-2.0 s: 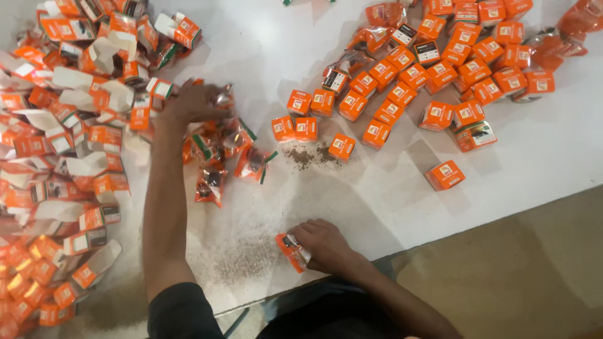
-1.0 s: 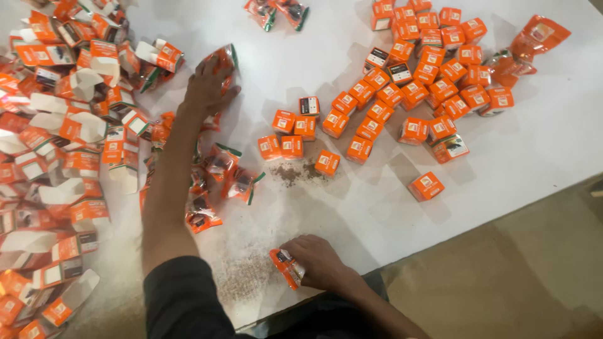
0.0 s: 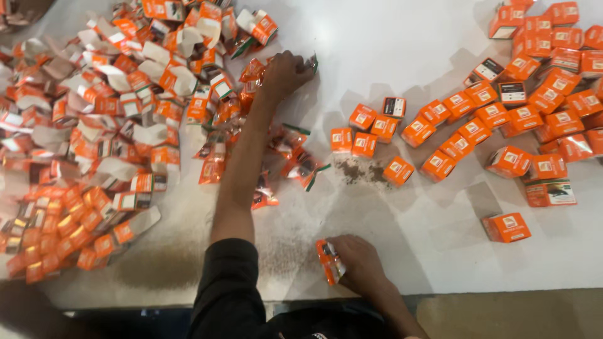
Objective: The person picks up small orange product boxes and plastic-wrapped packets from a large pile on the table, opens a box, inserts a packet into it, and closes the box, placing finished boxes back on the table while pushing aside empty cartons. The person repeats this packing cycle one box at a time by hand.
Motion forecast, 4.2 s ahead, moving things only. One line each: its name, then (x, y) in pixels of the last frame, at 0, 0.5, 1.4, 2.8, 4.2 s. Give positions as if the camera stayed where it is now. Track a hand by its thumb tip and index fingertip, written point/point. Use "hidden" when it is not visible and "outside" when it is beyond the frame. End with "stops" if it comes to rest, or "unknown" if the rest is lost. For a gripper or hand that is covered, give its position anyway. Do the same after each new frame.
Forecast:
orange plastic packet: (330, 262) (340, 251) (352, 236) (338, 263) hidden
small orange product box: (259, 25) (265, 21) (319, 196) (340, 250) (337, 256)
left hand: (321, 67)/(305, 69) (280, 19)/(247, 4) (325, 230)/(318, 188) (352, 280)/(334, 235) (335, 275)/(333, 255)
right hand: (328, 265)/(327, 244) (340, 252)/(337, 236) (350, 248)/(350, 220) (346, 273)/(339, 260) (341, 281)/(338, 262)

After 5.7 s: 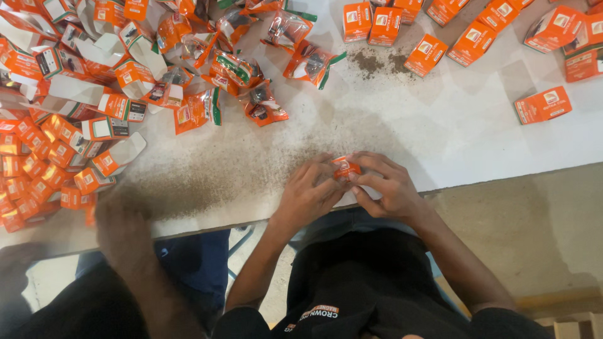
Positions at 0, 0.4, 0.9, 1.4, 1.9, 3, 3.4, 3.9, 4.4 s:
small orange product box: (345, 168) (345, 166) (413, 101) (465, 78) stops
orange plastic packet: (263, 105) (263, 105) (263, 105) (267, 109) (363, 137) (363, 135) (355, 216) (381, 187) (393, 166)
small orange product box: hidden hidden hidden hidden hidden (253, 86) (323, 164) (352, 163) (363, 170)
small orange product box: hidden (165, 140) (165, 140) (172, 140) (129, 147) stops
left hand: (345, 186)/(335, 184) (341, 190)/(341, 183) (236, 146)/(219, 115) (183, 155)/(172, 126) (153, 6)/outside (243, 75)/(250, 55) (315, 169)/(322, 135) (350, 183)/(337, 152) (365, 190)/(353, 157)
right hand: (357, 186)/(357, 181) (357, 182)/(350, 172) (385, 129)/(392, 103) (275, 130)/(265, 120) (356, 141)/(357, 116) (357, 142)/(356, 119) (361, 200)/(345, 188) (393, 181)/(385, 163) (406, 167)/(412, 174)

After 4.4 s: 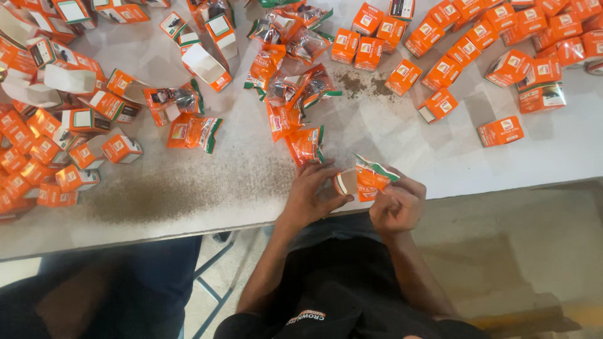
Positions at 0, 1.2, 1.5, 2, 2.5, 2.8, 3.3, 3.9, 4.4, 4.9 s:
orange plastic packet: (373, 180) (345, 181) (338, 171) hidden hidden hidden hidden hidden hidden hidden
small orange product box: (346, 183) (347, 179) (339, 167) (337, 164) (336, 169) (335, 168) (335, 171) (336, 173) (410, 101) (410, 101)
orange plastic packet: (305, 145) (305, 145) (305, 145) (305, 145) (305, 145) (305, 145) (305, 145) (305, 145) (278, 144) (366, 174)
small orange product box: (206, 67) (206, 67) (206, 67) (206, 67) (206, 67) (206, 67) (206, 67) (206, 67) (209, 65) (327, 170)
left hand: (348, 202)/(337, 170) (344, 194)/(340, 165) (340, 182)/(324, 157) (331, 182)/(335, 171) (333, 187)/(333, 175) (330, 186)/(331, 177) (329, 186)/(330, 179) (331, 187)/(331, 185) (234, 87)/(207, 65) (332, 192)/(331, 153)
right hand: (384, 182)/(390, 187) (347, 184)/(347, 181) (344, 185)/(354, 160) (345, 181)/(342, 173) (347, 181)/(342, 167) (342, 180)/(339, 172) (344, 183)/(343, 175) (345, 187)/(345, 185) (286, 163)/(273, 141) (361, 181)/(380, 155)

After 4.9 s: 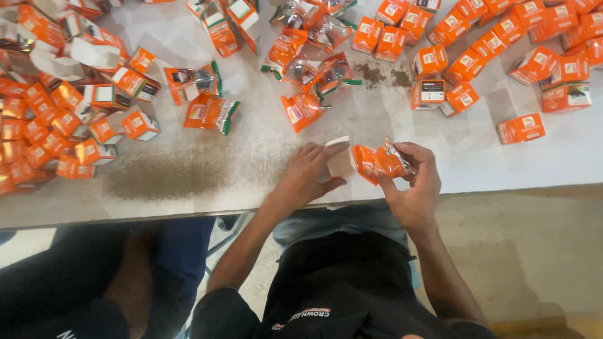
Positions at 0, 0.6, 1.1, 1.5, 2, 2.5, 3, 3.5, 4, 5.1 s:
orange plastic packet: (382, 162) (359, 170) (355, 177) (360, 170) (354, 169) (365, 172) (361, 174) (360, 176) (440, 168) (428, 174)
small orange product box: (339, 160) (354, 163) (353, 164) (358, 167) (355, 164) (366, 169) (363, 170) (362, 172) (366, 168) (369, 171)
left hand: (342, 183)/(345, 144) (359, 190)/(359, 138) (357, 188)/(360, 139) (359, 191)/(357, 146) (354, 184)/(349, 151) (363, 187)/(361, 158) (365, 188)/(360, 156) (363, 188)/(363, 158) (366, 188)/(363, 150) (367, 192)/(369, 160)
right hand: (374, 173)/(394, 147) (370, 182)/(367, 163) (351, 176)/(360, 163) (362, 183)/(362, 172) (354, 190)/(363, 161) (367, 177)/(377, 166) (372, 173)/(375, 170) (368, 176)/(371, 170) (472, 160)/(464, 161) (439, 165)/(434, 156)

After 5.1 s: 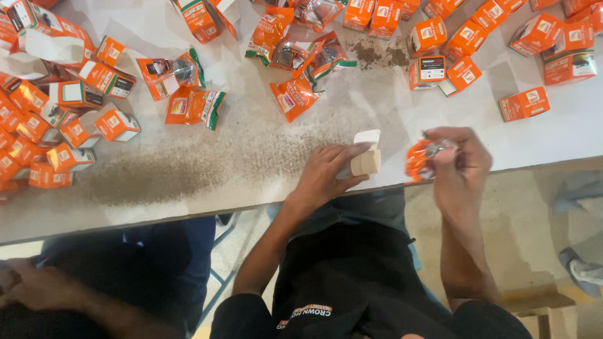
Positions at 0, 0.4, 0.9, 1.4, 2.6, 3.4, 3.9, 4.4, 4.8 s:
orange plastic packet: (430, 158) (370, 156) (368, 162) (365, 163) hidden hidden hidden hidden hidden
small orange product box: (366, 158) (362, 155) (363, 156) (363, 157) (360, 143) (359, 147) (358, 148) (356, 149) (363, 139)
left hand: (364, 179)/(364, 146) (366, 177)/(357, 148) (367, 181)/(364, 135) (371, 177)/(367, 139) (348, 161)/(355, 138) (349, 157)/(346, 154) (348, 160)/(352, 151) (344, 173)/(348, 162) (328, 159)/(341, 143)
right hand: (439, 148)/(433, 138) (369, 162)/(379, 147) (362, 191)/(362, 153) (372, 172)/(372, 163) (368, 163)/(384, 135) (367, 154)/(371, 156) (360, 159)/(358, 152) (357, 166)/(357, 159) (364, 155)/(361, 145)

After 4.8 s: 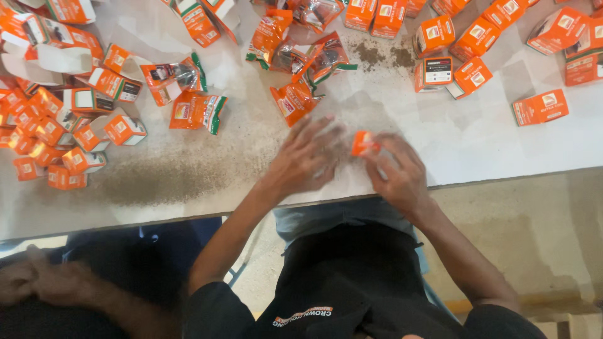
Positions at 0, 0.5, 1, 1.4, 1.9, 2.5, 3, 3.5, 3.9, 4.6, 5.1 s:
small orange product box: (365, 144) (417, 93) stops
orange plastic packet: (294, 102) (331, 151) (368, 137) (385, 129) (336, 151) (326, 154) (328, 158) (329, 158) (336, 158) hidden hidden
small orange product box: (218, 3) (218, 3) (246, 71) (320, 150) (324, 149) (320, 155) (327, 153) (328, 155) (334, 157) (331, 161) (328, 165)
left hand: (330, 162)/(343, 147) (271, 111)/(258, 73) (257, 66)/(246, 76) (339, 160)/(329, 136) (331, 166)/(321, 139) (336, 165)/(326, 134) (342, 168)/(335, 133) (344, 166)/(320, 145) (340, 172)/(330, 147) (336, 173)/(326, 163) (324, 179)/(323, 173)
right hand: (367, 158)/(364, 149) (337, 149)/(318, 126) (365, 135)/(363, 126) (377, 140)/(391, 109) (327, 157)/(338, 138) (336, 147)/(343, 141) (340, 171)/(338, 143) (343, 161)/(330, 142) (338, 177)/(348, 145) (348, 169)/(353, 168) (339, 180)/(333, 163)

